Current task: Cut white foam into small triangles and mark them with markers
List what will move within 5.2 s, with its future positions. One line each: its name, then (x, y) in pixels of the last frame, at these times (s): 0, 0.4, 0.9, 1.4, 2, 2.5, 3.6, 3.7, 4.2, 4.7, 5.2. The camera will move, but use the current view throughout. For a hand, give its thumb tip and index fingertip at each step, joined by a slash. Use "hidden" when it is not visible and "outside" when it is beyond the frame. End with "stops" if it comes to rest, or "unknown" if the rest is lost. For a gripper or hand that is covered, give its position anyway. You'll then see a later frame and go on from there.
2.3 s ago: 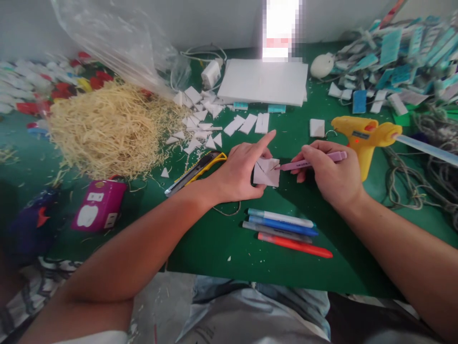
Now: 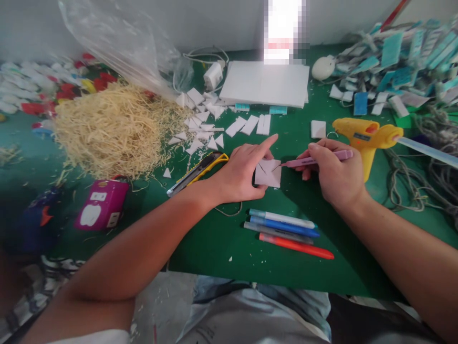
pink marker: (318, 160) (318, 159) (318, 159) (319, 159) (311, 163) (307, 161) (303, 168) (304, 166) (304, 166) (310, 159) (300, 162)
left hand: (260, 182)/(284, 137) (260, 183)/(284, 138) (260, 183)/(284, 138) (259, 184)/(284, 139) (261, 183)/(285, 139) (260, 184)/(282, 136) (260, 183)/(283, 133) (260, 183)/(283, 133) (260, 183)/(281, 134) (262, 184)/(283, 134) (262, 176)/(275, 129)
right hand: (301, 141)/(304, 161) (300, 145)/(303, 161) (304, 144)/(305, 159) (303, 145)/(304, 159) (292, 148)/(296, 164) (294, 150)/(293, 163) (284, 155)/(288, 168) (283, 153)/(288, 166) (283, 154)/(288, 165) (292, 140)/(294, 157) (288, 177)/(276, 160)

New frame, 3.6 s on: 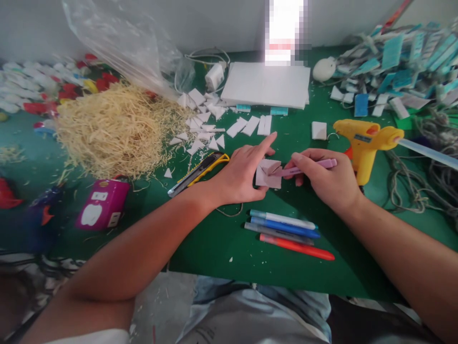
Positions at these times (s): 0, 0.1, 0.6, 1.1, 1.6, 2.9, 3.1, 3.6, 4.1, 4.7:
pink marker: (304, 169) (305, 167) (305, 167) (311, 160) (301, 163) (300, 158) (306, 156) (323, 163) (324, 163) (325, 159)
left hand: (260, 184)/(284, 134) (261, 184)/(284, 135) (261, 184)/(282, 135) (262, 185)/(284, 135) (263, 177)/(277, 130) (256, 182)/(281, 138) (256, 183)/(280, 139) (257, 183)/(279, 138) (257, 183)/(278, 143) (263, 183)/(277, 145)
right hand: (285, 156)/(289, 169) (284, 154)/(289, 167) (284, 155)/(288, 166) (293, 141)/(295, 158) (288, 178)/(277, 161) (289, 169)/(279, 154) (289, 166)/(287, 152) (316, 142)/(300, 159) (300, 147)/(301, 160) (306, 142)/(303, 155)

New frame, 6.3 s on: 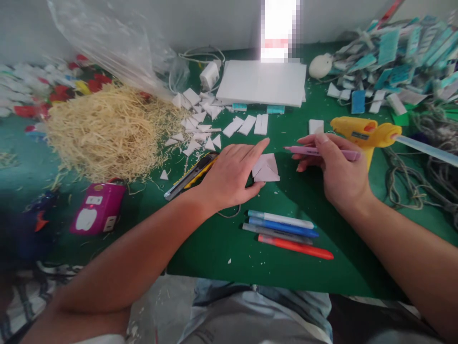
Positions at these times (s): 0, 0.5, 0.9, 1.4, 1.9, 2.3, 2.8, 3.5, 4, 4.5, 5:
pink marker: (323, 152) (325, 147) (327, 155) (318, 172) (308, 175) (311, 173) (313, 174) (316, 173) (283, 197) stops
white foam square with triangle pieces: (266, 168) (265, 157) stops
translucent cap of pink marker: hidden hidden (238, 185) (250, 170) (259, 173) (266, 174) (267, 179) (266, 179) (258, 192) (255, 191) (255, 191)
left hand: (259, 179)/(270, 143) (254, 165)/(264, 132) (228, 185)/(230, 185) (246, 172)/(249, 173) (257, 175)/(260, 175) (274, 182)/(267, 175) (278, 188)/(270, 180) (282, 185)/(276, 183) (261, 192)/(260, 191) (240, 232)/(232, 236) (265, 187)/(278, 164)
right hand: (310, 129)/(301, 147) (300, 140)/(301, 137) (305, 139)/(302, 149) (301, 164)/(287, 172) (292, 173)/(284, 173) (297, 173)/(289, 175) (297, 175)/(293, 179) (291, 181)/(291, 183) (332, 140)/(309, 145) (312, 140)/(308, 138) (309, 142)/(310, 131)

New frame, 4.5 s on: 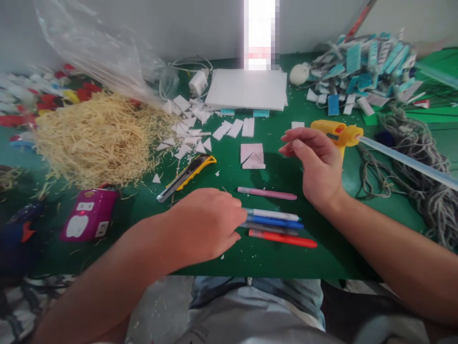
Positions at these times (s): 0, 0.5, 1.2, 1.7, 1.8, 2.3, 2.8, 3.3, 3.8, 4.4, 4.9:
gray marker: (269, 228) (269, 228) (267, 228) (294, 208) (291, 190) (276, 183) (272, 178) (269, 169) (295, 129) (320, 150) (298, 160)
translucent cap of gray marker: (241, 223) (241, 223) (247, 208) (252, 196) (251, 189) (250, 177) (254, 175) (243, 163) hidden hidden hidden
yellow and black utility knife: (187, 178) (187, 178) (187, 178) (187, 178) (187, 178) (187, 178) (187, 178) hidden hidden (188, 163) (189, 164)
left hand: (231, 229)/(224, 232) (250, 183)/(262, 163) (231, 224)/(226, 228) (241, 198)/(246, 202) (241, 191)/(245, 194) (249, 182)/(247, 176) (253, 177)/(249, 177) (236, 165)/(235, 168) (232, 170)/(220, 171) (253, 171)/(256, 134) (248, 172)/(252, 140)
right hand: (291, 140)/(288, 138) (288, 141)/(288, 132) (287, 141)/(285, 134) (279, 150)/(271, 158) (280, 154)/(269, 166) (262, 187)/(250, 177) (255, 179)/(273, 190) (249, 177)/(270, 181) (292, 152)/(270, 143) (315, 124)/(288, 140) (266, 153)/(273, 158)

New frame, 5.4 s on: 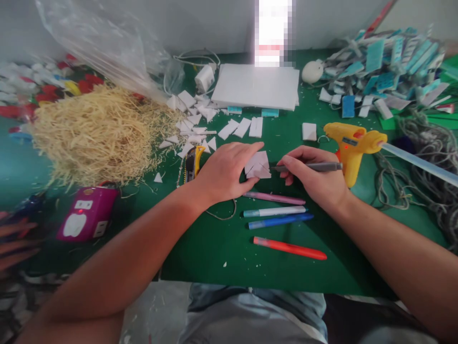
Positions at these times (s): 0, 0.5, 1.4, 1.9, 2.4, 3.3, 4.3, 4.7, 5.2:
gray marker: (306, 167) (304, 170) (298, 172) (299, 172) (299, 171) (303, 168) (284, 167) (278, 170) (278, 172)
right hand: (275, 160)/(282, 167) (273, 162)/(284, 171) (270, 164)/(279, 174) (272, 165)/(279, 174) (273, 165)/(279, 174) (279, 159)/(282, 171) (264, 164)/(271, 167) (260, 164)/(270, 174) (261, 167)/(270, 175)

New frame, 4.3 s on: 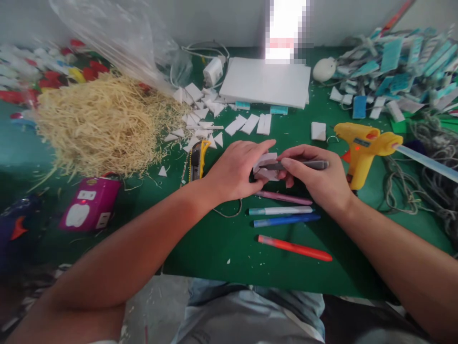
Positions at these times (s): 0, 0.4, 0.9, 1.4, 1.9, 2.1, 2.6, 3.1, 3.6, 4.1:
gray marker: (295, 165) (289, 168) (287, 170) (313, 154) (310, 155) (311, 155) (312, 155) (317, 163) (314, 161) (314, 161)
right hand: (274, 162)/(280, 165) (270, 162)/(280, 172) (270, 165)/(279, 173) (293, 144)/(301, 152) (293, 144)/(297, 152) (292, 144)/(298, 153) (293, 144)/(298, 152) (291, 151)/(296, 164) (289, 150)/(292, 162) (287, 148)/(294, 162)

